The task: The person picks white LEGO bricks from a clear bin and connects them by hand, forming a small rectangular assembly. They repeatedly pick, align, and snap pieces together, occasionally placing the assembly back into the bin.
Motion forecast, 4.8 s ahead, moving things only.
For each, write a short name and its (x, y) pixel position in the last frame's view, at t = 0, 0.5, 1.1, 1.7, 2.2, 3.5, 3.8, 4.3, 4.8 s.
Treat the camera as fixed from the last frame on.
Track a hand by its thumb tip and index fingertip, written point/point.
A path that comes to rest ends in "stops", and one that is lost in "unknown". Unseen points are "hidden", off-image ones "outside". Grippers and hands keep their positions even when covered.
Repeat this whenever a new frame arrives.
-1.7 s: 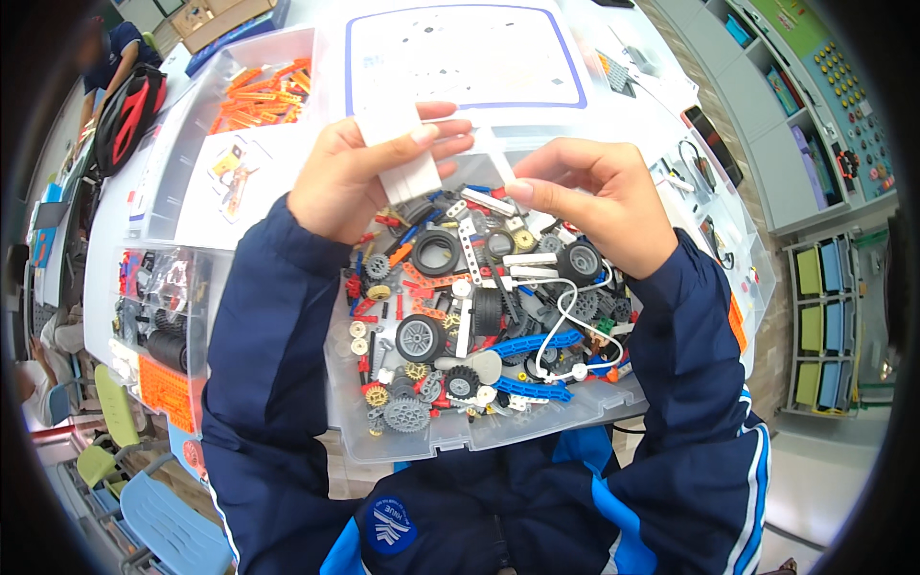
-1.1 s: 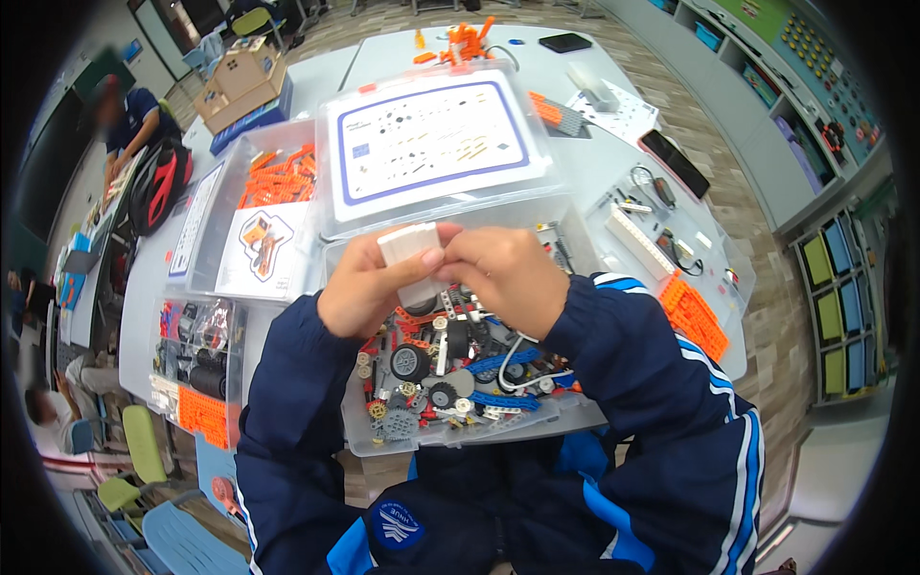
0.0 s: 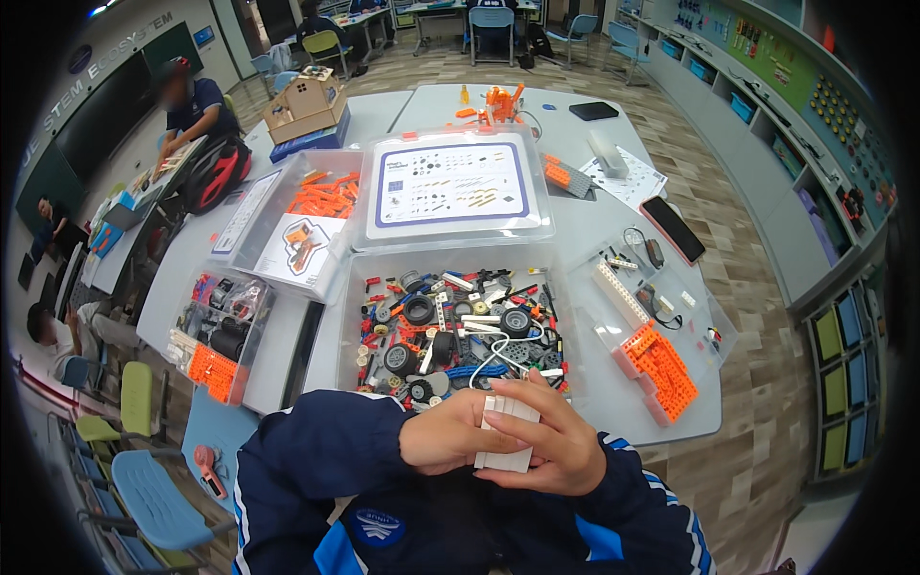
stack of white LEGO beams: (506, 434) (503, 435) (529, 380) (535, 354) (544, 350) (529, 347) stops
left hand: (520, 438)/(544, 428) (517, 442)/(540, 430) (547, 378)/(563, 375) (556, 350)/(572, 357) (569, 350)/(580, 338) (550, 368)/(560, 366) (548, 367)/(559, 366) (552, 363)/(562, 368) (551, 366)/(550, 378)
right hand: (486, 469)/(487, 415) (479, 471)/(482, 412) (506, 402)/(514, 337) (519, 385)/(531, 314) (519, 376)/(528, 288) (516, 384)/(519, 319) (516, 381)/(520, 317) (516, 381)/(523, 318) (515, 379)/(528, 310)

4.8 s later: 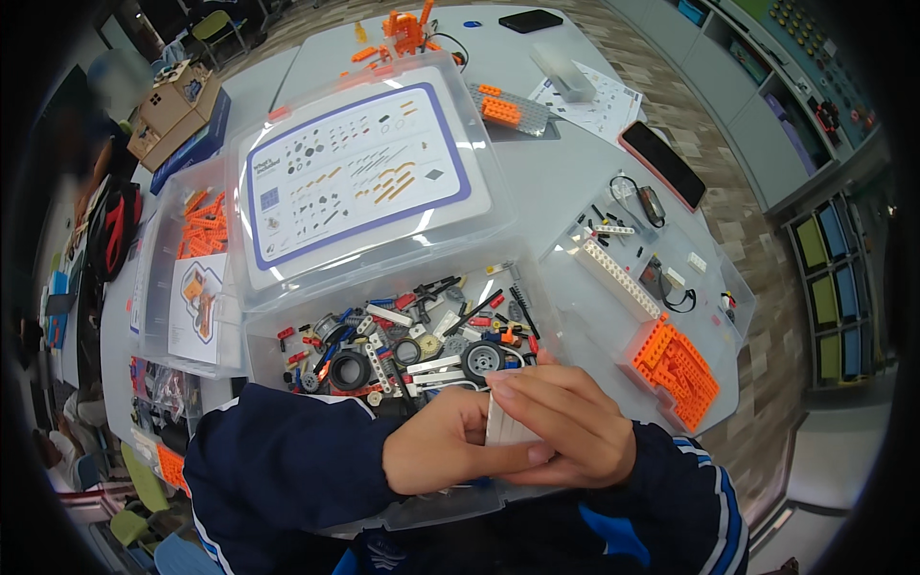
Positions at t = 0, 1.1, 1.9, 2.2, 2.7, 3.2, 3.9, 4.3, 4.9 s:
stack of white LEGO beams: (510, 420) (508, 405) (557, 228) (549, 230) (555, 236) (550, 232) (550, 230) (553, 233) (557, 233)
small bunch of white LEGO beams: hidden hidden hidden hidden hidden hidden hidden (562, 215) (721, 248)
left hand: (545, 450)/(545, 453) (526, 432)/(532, 411) (562, 263)/(540, 236) (548, 259)/(529, 233) (544, 266)/(528, 230) (540, 261)/(525, 233) (538, 259)/(533, 225) (541, 266)/(533, 228) (538, 256)/(531, 228)
right hand: (499, 458)/(499, 390) (495, 451)/(506, 363) (663, 401)/(724, 361) (674, 402)/(723, 377) (670, 410)/(713, 390) (669, 392)/(698, 373) (593, 235)/(577, 207) (579, 227)/(570, 209) (743, 258)/(744, 236)

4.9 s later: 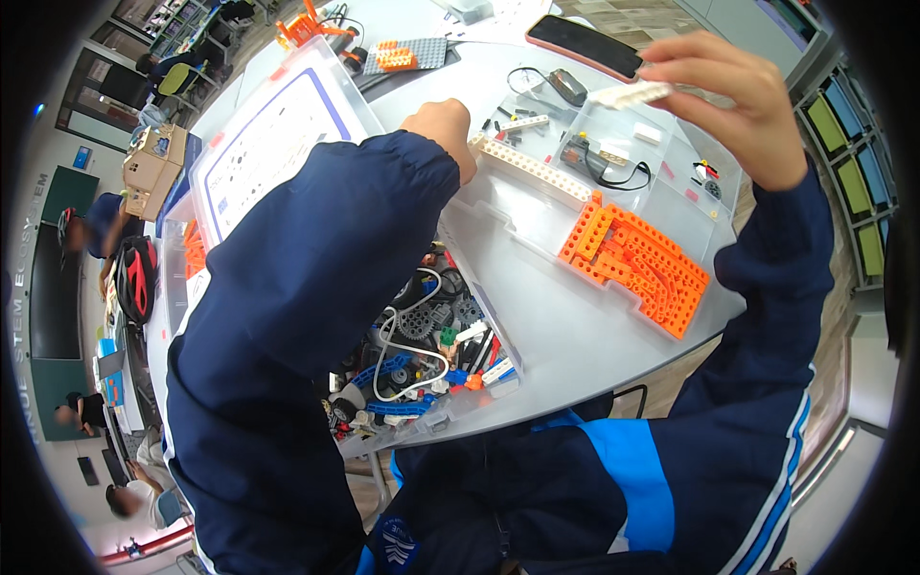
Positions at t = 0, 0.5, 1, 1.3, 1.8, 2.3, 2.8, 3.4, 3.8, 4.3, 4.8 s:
small bunch of white LEGO beams: (630, 95) (723, 145) (709, 148) (697, 150) (686, 157) (687, 161) (694, 160) stops
left hand: (457, 175)/(446, 152) (458, 180)/(440, 155) (446, 179)/(445, 150) (456, 182)/(441, 156) (443, 168)/(440, 147) (447, 166)/(435, 149) (446, 162)/(425, 155) (448, 165)/(451, 145) (452, 157)/(451, 141) (443, 161)/(441, 143) (440, 156)/(443, 144)
right hand: (669, 99)/(652, 69) (738, 147)/(732, 111) (718, 152)/(714, 119) (703, 155)/(702, 123) (689, 160)/(690, 132) (689, 164)/(691, 136) stops

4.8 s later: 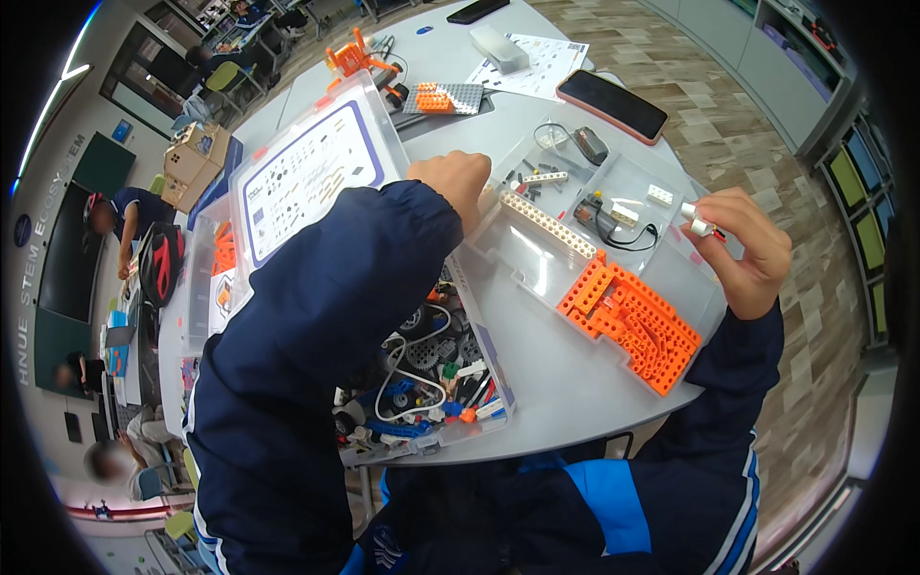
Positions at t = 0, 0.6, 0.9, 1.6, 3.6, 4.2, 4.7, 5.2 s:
small bunch of white LEGO beams: (697, 220) (705, 220) (713, 221) (717, 227) (721, 226) (696, 229) (695, 231) (591, 195)
left hand: (464, 201)/(468, 190) (465, 213)/(478, 182) (478, 225)/(479, 188) (488, 226)/(470, 188) (476, 209)/(464, 183) (476, 208)/(467, 183) (476, 204)/(467, 182) (575, 257)/(589, 231)
right hand: (692, 233)/(696, 207) (698, 232)/(697, 211) (698, 234)/(700, 210) (700, 235)/(700, 211) (702, 238)/(699, 209) (688, 238)/(683, 215) (688, 242)/(683, 216) (633, 243)/(633, 226)

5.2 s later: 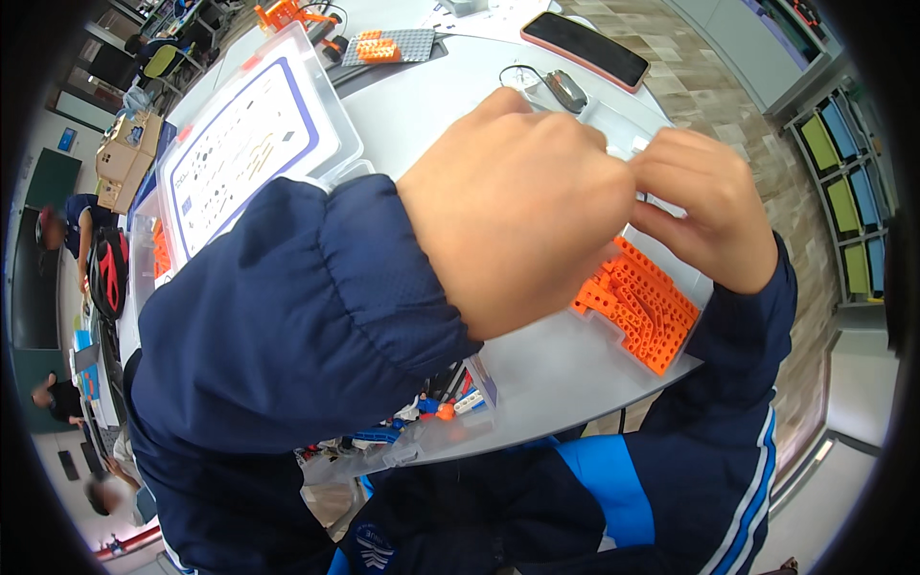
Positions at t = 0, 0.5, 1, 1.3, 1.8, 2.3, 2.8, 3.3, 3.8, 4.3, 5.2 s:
small bunch of white LEGO beams: (577, 148) (442, 120) (442, 144) (441, 144) (446, 146) (442, 141) hidden hidden hidden hidden hidden
left hand: (563, 225)/(581, 193) (433, 141)/(426, 111) (431, 164)/(427, 132) (429, 167)/(421, 131) (430, 171)/(424, 129) (428, 168)/(417, 132) (436, 179)/(423, 150) (434, 176)/(432, 149) (435, 170)/(428, 147) (436, 170)/(425, 144) (424, 178)/(420, 130)
right hand: (629, 207)/(631, 186) (587, 167)/(590, 132) (613, 131)/(618, 118) stops

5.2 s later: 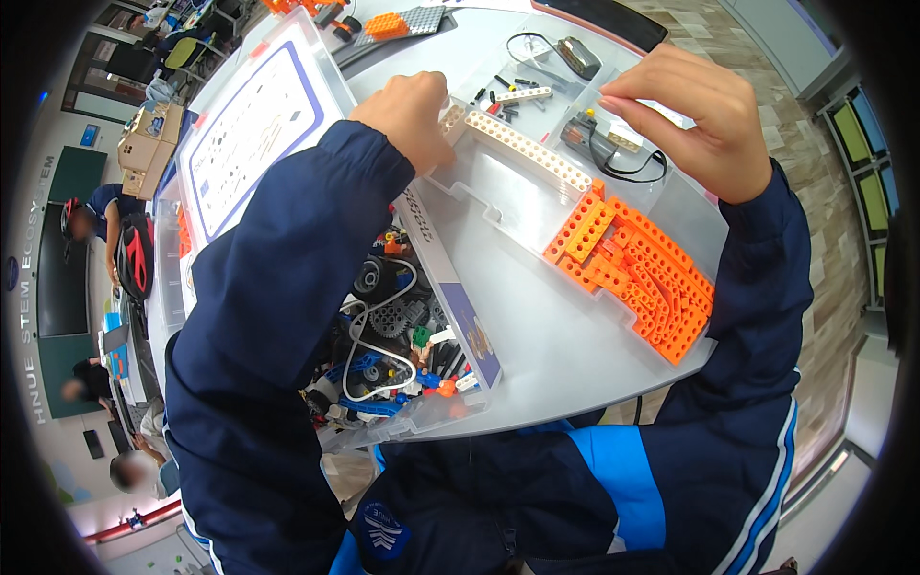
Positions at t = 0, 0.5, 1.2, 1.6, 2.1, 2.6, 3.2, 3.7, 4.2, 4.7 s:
stack of white LEGO beams: (451, 126) (455, 132) (459, 132) (465, 128) (470, 129) (476, 146) (410, 160) stops
white LEGO beam: (523, 93) (523, 93) (523, 93) (523, 93) (523, 93) (523, 93) (515, 122) (503, 175) (472, 303) (411, 326)
left hand: (435, 151)/(430, 103) (436, 161)/(430, 117) (447, 166)/(437, 111) (452, 161)/(444, 112) (462, 158)/(446, 114) (472, 174)/(442, 136) (344, 214)/(321, 106) (245, 315)/(241, 287) (300, 269)/(313, 246) (307, 309)/(300, 281)

